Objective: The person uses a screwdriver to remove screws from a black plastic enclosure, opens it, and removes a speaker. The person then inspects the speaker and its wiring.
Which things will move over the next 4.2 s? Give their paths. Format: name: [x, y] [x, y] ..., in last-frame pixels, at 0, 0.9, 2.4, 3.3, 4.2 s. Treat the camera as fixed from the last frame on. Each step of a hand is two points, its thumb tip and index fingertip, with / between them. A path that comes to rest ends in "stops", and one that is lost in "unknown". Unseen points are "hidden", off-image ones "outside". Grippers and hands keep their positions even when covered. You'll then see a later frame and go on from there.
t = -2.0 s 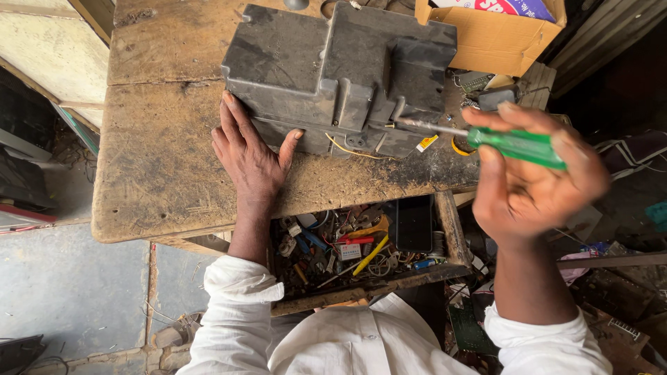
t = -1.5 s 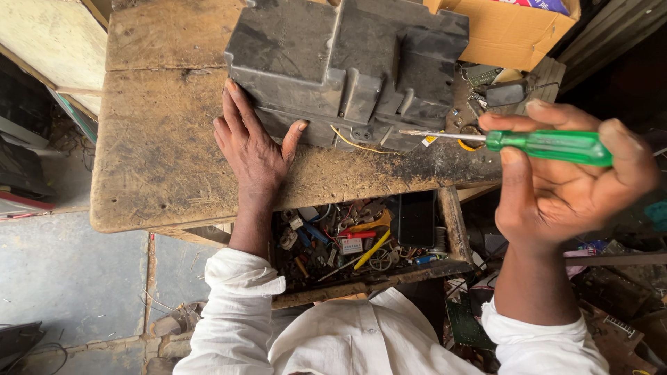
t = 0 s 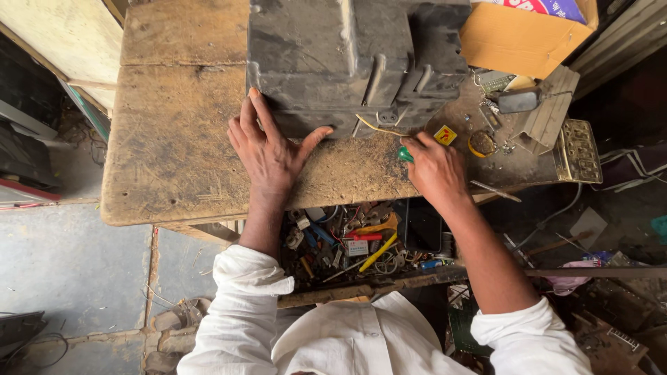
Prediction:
green-handled screwdriver: [405, 155] [473, 69] outside [396, 15] [408, 16]
left hand: [328, 131]/[252, 92] [319, 124]/[253, 91] stops
right hand: [414, 162]/[407, 141] [488, 35]/outside outside outside outside

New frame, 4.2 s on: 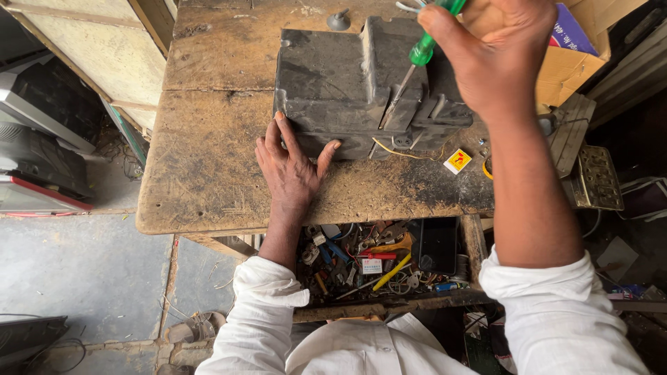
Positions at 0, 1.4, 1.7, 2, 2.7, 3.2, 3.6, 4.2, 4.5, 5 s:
green-handled screwdriver: [422, 53] [421, 53] [419, 54] [420, 52] [419, 56] [416, 53] [421, 67] [427, 80] [428, 94] [464, 123]
right hand: [430, 6]/[436, 3] [430, 13]/[431, 2] [432, 29]/[432, 11] [436, 18]/[438, 9] [439, 18]/outside [413, 50]/[435, 1] [425, 51]/outside [429, 78]/[457, 19] [437, 89]/[473, 35] [476, 125]/[540, 83]

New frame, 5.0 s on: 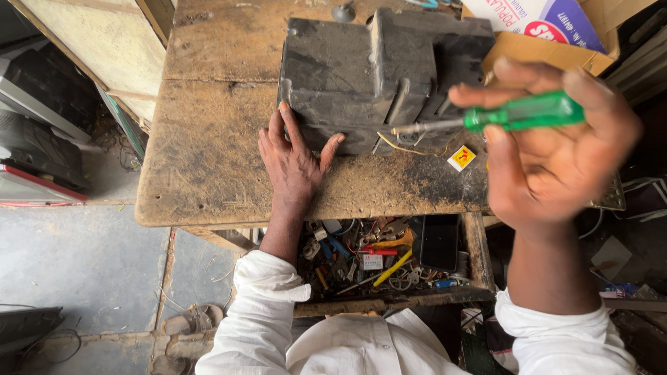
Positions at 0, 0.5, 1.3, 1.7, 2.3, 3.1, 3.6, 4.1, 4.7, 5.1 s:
green-handled screwdriver: [482, 119] [437, 201] [465, 146] [401, 237] [418, 238] [424, 136] [381, 136] [344, 255] [327, 288] [327, 288]
black plastic enclosure lid: [380, 66] [380, 66] [388, 67] [377, 93] [366, 103] [354, 111] [354, 111] [354, 111] [361, 106] [365, 91]
black plastic enclosure base with speaker: [370, 140] [370, 140] [368, 138] [345, 151] [338, 171] [356, 204] [356, 204] [356, 204] [336, 179] [339, 165]
yellow speaker wire: [399, 148] [399, 148] [399, 148] [349, 171] [342, 192] [311, 195] stops
left hand: [341, 137]/[281, 104] [339, 138]/[280, 105] [327, 128]/[271, 98] [301, 127]/[268, 90] [313, 143]/[285, 97] [295, 131]/[276, 99] [290, 128]/[279, 102] [296, 127]/[278, 106] [327, 149]/[301, 132] [359, 181]/[293, 110]
right hand: [492, 120]/[568, 78] [433, 208]/[455, 179] [459, 154]/[478, 122] [408, 225]/[421, 188] [406, 252]/[408, 231] [426, 115]/[476, 76] [360, 152]/[396, 82] [334, 280]/[308, 256] [360, 179]/[432, 103] [382, 156]/[443, 106]

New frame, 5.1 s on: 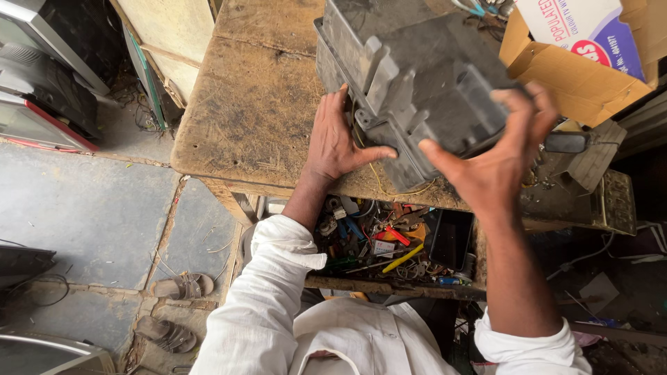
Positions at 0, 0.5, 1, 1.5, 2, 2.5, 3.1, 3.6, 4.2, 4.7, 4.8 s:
black plastic enclosure lid: [427, 71] [443, 38] [481, 6] [509, 32] [310, 69] [261, 75] [270, 16] outside outside stops
black plastic enclosure base with speaker: [388, 138] [409, 102] [409, 102] [409, 102] [409, 102] [409, 102] [409, 102] [409, 102] [406, 91] [367, 81] [361, 85]
yellow speaker wire: [373, 169] [373, 169] [373, 169] [373, 169] [373, 169] [373, 169] [373, 169] [373, 169] [409, 150] [461, 85] [447, 83]
left hand: [394, 162]/[344, 83] [394, 159]/[344, 77] [380, 141]/[332, 73] [357, 122]/[306, 69] [336, 148]/[254, 106] [274, 128]/[206, 101] [287, 41]/outside outside [323, 75]/[291, 42] [348, 145]/[311, 130] [368, 161]/[330, 145]
right hand: [429, 136]/[502, 94] [473, 76]/[549, 29] [601, 18]/[569, 0] [632, 24]/[553, 13] [438, 104]/[395, 93] [332, 153]/[330, 129] [470, 225]/[479, 209] [480, 234]/[501, 215] [429, 191]/[465, 159] [400, 129]/[425, 97] [400, 125]/[420, 97]

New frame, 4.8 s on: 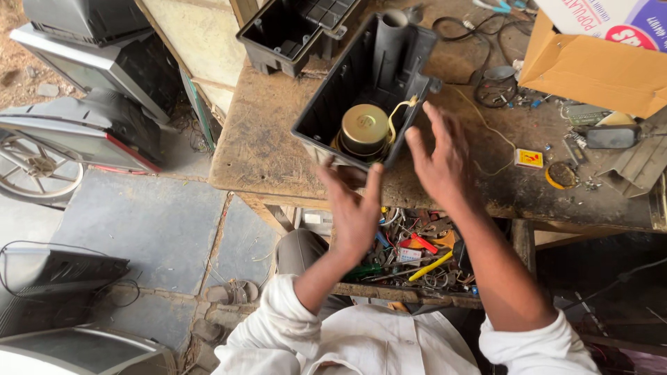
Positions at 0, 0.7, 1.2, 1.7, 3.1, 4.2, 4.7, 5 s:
black plastic enclosure base with speaker: [367, 99] [366, 99] [366, 95] [370, 96] [378, 110] [373, 158] [383, 133] [388, 125]
yellow speaker wire: [443, 92] [441, 99] [428, 100] [428, 98] [458, 120] hidden [456, 123] [462, 131]
left hand: [379, 170]/[344, 156] [406, 188]/[333, 138] [398, 189]/[334, 142] [395, 186]/[334, 142] [392, 214]/[357, 188] [391, 210]/[342, 159] [404, 209]/[341, 160] [401, 218]/[347, 169]
right hand: [413, 132]/[432, 104] [458, 101]/[462, 99] [429, 104]/[427, 102] [429, 97]/[428, 94] [379, 177]/[373, 118] [411, 181]/[418, 174] [371, 281]/[358, 262] [394, 268]/[379, 252]

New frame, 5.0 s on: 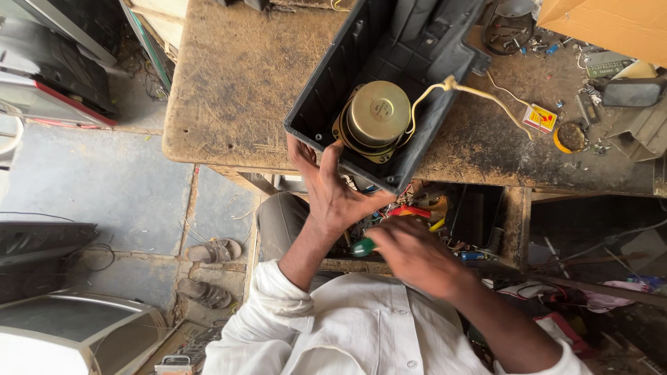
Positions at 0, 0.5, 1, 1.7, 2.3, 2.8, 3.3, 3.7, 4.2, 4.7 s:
green-handled screwdriver: [365, 247] [604, 181] [499, 109] [503, 109] [474, 71] [461, 51] [463, 45] [467, 51] [464, 49] [472, 43]
black plastic enclosure base with speaker: [386, 83] [406, 90] [403, 86] [403, 83] [393, 74] [385, 68] [386, 65] [387, 66] [385, 70] [395, 73]
yellow speaker wire: [477, 92] [467, 130] [461, 91] stops
left hand: [396, 194]/[334, 141] [383, 212]/[340, 181] [390, 206]/[342, 176] [394, 207]/[342, 174] [394, 192]/[333, 136] [398, 186]/[334, 127] [397, 189]/[334, 126] [396, 188]/[335, 127] [398, 178]/[334, 122] [367, 155]/[312, 106]
right hand: [386, 245]/[370, 230] [621, 189]/[648, 169] [491, 114]/[565, 72] [497, 114]/[572, 74] [514, 15]/[499, 19] outside/[485, 14] [458, 4]/outside [473, 20]/outside [463, 6]/outside [476, 7]/outside

